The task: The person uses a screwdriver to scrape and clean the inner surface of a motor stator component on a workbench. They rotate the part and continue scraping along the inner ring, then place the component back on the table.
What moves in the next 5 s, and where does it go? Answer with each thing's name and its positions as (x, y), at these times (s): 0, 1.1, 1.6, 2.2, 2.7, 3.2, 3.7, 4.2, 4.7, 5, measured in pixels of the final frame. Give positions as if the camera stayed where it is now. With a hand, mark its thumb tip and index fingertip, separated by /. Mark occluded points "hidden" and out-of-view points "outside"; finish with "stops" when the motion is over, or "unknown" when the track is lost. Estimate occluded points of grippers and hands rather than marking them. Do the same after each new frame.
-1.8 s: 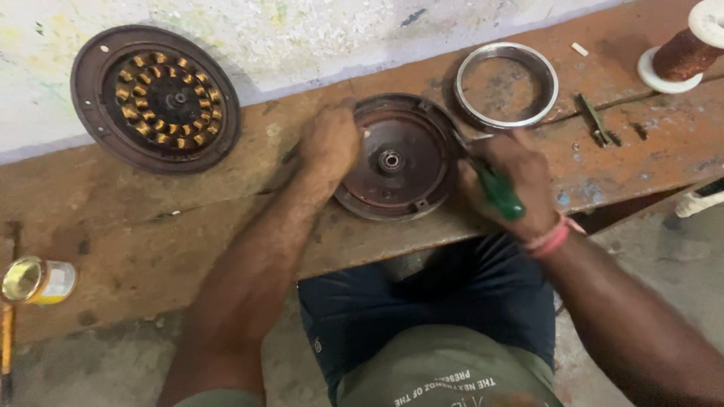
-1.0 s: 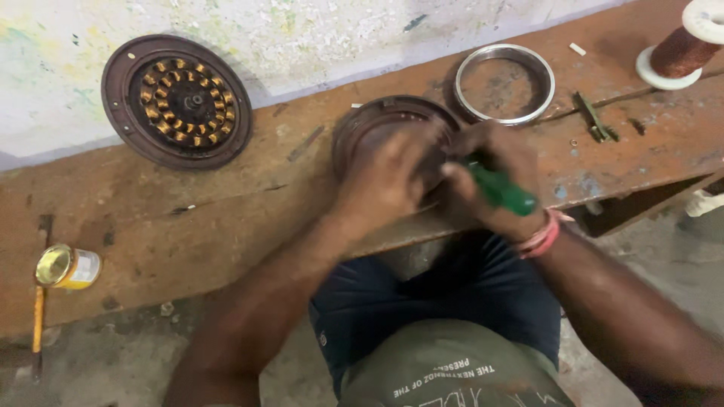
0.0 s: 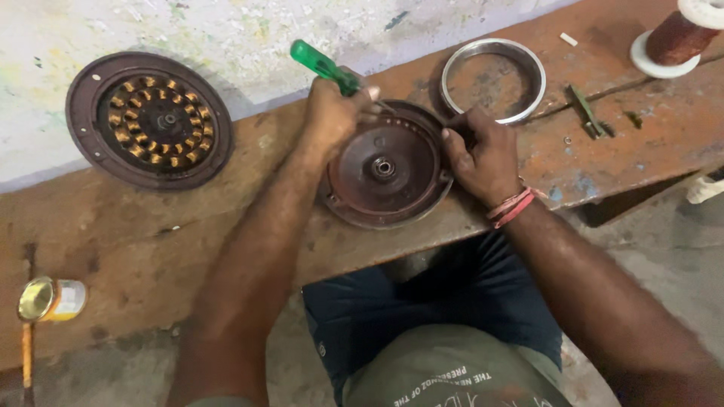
green-handled screwdriver: (348, 84) (355, 87) (370, 89) (378, 95) (434, 146) (465, 146) (451, 139) (501, 143) (507, 148) (510, 143)
dark brown round motor cover with cream rim: (385, 165) (381, 167) (385, 165) (384, 164) (379, 167) (382, 162) (385, 164) (380, 159) (375, 144) (371, 133)
left hand: (374, 92)/(369, 92) (381, 91)/(373, 91) (396, 99)/(385, 98) (398, 104)/(390, 99) (411, 141)/(412, 116) (362, 130)/(359, 95) (359, 132)/(361, 108) (341, 147)/(328, 127) (332, 119)/(322, 104) (375, 136)/(394, 102)
right hand: (450, 133)/(456, 130) (445, 137)/(450, 127) (444, 135)/(450, 125) (441, 124)/(453, 111) (438, 164)/(448, 144) (477, 163)/(461, 145) (455, 152)/(449, 143) (518, 159)/(522, 143) (519, 159)/(524, 142) (525, 157)/(532, 140)

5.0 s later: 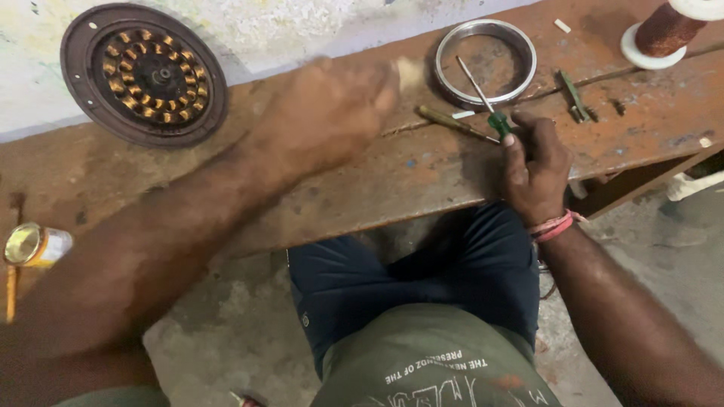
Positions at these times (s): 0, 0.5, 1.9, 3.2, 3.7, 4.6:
green-handled screwdriver: (498, 121) (512, 122) (455, 137) (473, 118) (456, 134) (454, 141)
dark brown round motor cover with cream rim: (364, 102) (357, 78) (367, 73) (343, 86) stops
left hand: (365, 100)/(385, 67) (353, 71)/(333, 41) (336, 91)/(357, 19) (323, 96)/(339, 31) (332, 96)/(340, 32) (336, 100)/(339, 34)
right hand: (511, 135)/(519, 119) (528, 138)/(533, 116) (456, 144)/(453, 120) (431, 107)/(435, 116) (430, 127)/(431, 119) (429, 134)/(429, 134)

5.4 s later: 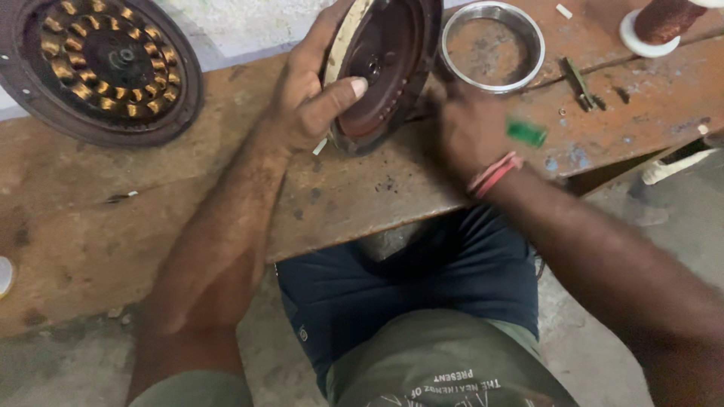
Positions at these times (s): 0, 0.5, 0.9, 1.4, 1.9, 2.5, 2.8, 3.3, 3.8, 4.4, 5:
green-handled screwdriver: (477, 116) (493, 98) (487, 109) (461, 129) (450, 149) (457, 148) (456, 141) (459, 139) (460, 136) (465, 142) (471, 125)
right hand: (444, 96)/(444, 74) (451, 111)/(433, 79) (450, 112)/(446, 109) (430, 142)/(432, 133) (416, 144)/(419, 140) (430, 147)/(426, 139) (429, 145)/(433, 144) (426, 141)/(422, 134) (428, 138)/(419, 130) (433, 143)/(425, 130) (441, 129)/(434, 121)

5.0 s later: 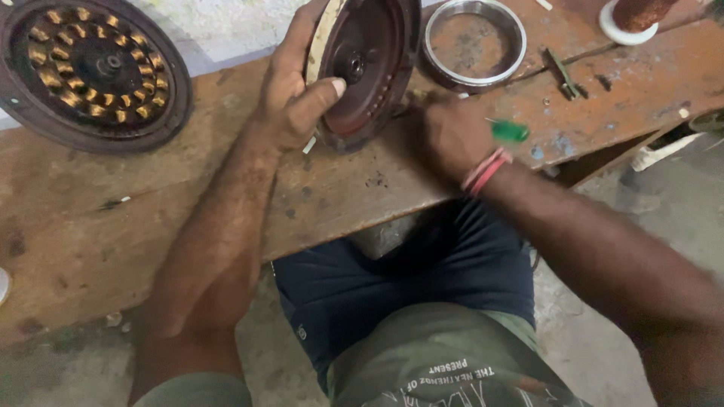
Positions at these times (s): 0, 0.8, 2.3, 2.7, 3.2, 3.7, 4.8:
green-handled screwdriver: (460, 120) (477, 105) (493, 133) (501, 128) (498, 132) (488, 131) (433, 123)
dark brown round motor cover with cream rim: (362, 66) (364, 66) (362, 68) (381, 66) (391, 61) (357, 68) (358, 66)
left hand: (338, 90)/(337, 6) (334, 94)/(335, 6) (336, 48)/(326, 3) (356, 35)/(357, 9) (339, 52)/(360, 23) (348, 35)/outside (385, 2)/(378, 7)
right hand: (430, 125)/(424, 118) (433, 98)/(431, 92) (456, 135)/(453, 116) (471, 123)/(469, 116) (463, 127)/(465, 123) (452, 132)/(441, 105) (399, 126)/(403, 122)

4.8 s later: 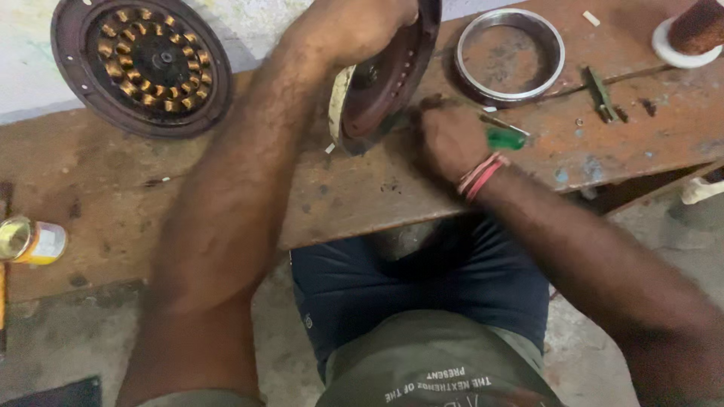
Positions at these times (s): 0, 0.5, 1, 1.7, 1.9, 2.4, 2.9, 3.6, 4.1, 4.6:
green-handled screwdriver: (457, 129) (455, 130) (461, 124) (463, 125) (466, 125) (453, 123) (456, 124) (461, 119) (460, 116) (469, 116)
left hand: (413, 7)/(407, 10) (414, 2)/(409, 14) (414, 4)/(408, 15) (415, 5)/(409, 15) (415, 3)/(409, 17) (409, 7)/(402, 19) (410, 8)/(400, 13) (410, 7)/(402, 17) (407, 6)/(398, 19) (401, 12)/(392, 20)
right hand: (422, 129)/(427, 125) (425, 128)/(422, 119) (421, 130)/(420, 119) (421, 129)/(423, 121) (427, 133)/(429, 123) (420, 123)/(426, 117) (421, 122)/(428, 122) (430, 118)/(432, 114) (427, 122)/(423, 113) (432, 122)/(432, 109)

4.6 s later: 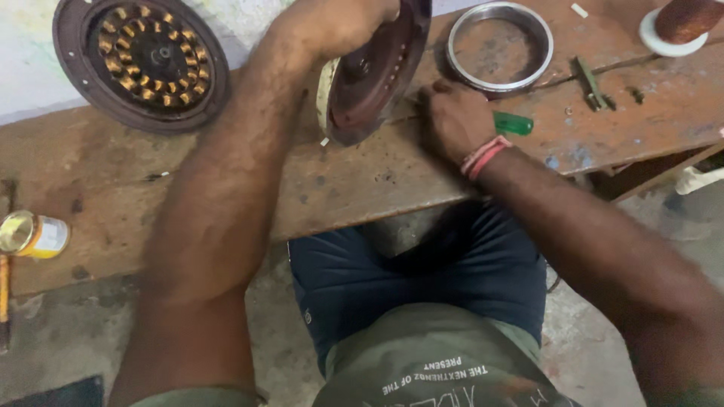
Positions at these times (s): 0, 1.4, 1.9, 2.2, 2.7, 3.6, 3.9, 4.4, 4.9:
green-handled screwdriver: (464, 112) (483, 116) (481, 114) (478, 116) (481, 112) (478, 119) stops
dark brown round motor cover with cream rim: (372, 62) (361, 60) (382, 67) (394, 67) (390, 68) (390, 65) (393, 65) hidden hidden
left hand: (396, 11)/(387, 19) (357, 13)/(348, 12) (394, 35)/(392, 25) (416, 26)/(418, 33) (418, 5)/(419, 23) (412, 8)/(416, 26) (413, 10)/(415, 29) unknown
right hand: (428, 118)/(428, 106) (452, 113)/(443, 105) (439, 115)/(445, 108) (441, 109)/(435, 91) (437, 119)/(439, 111) (428, 126)/(433, 112) (434, 120)/(435, 111) (432, 117)/(438, 109) (430, 114)/(437, 105)

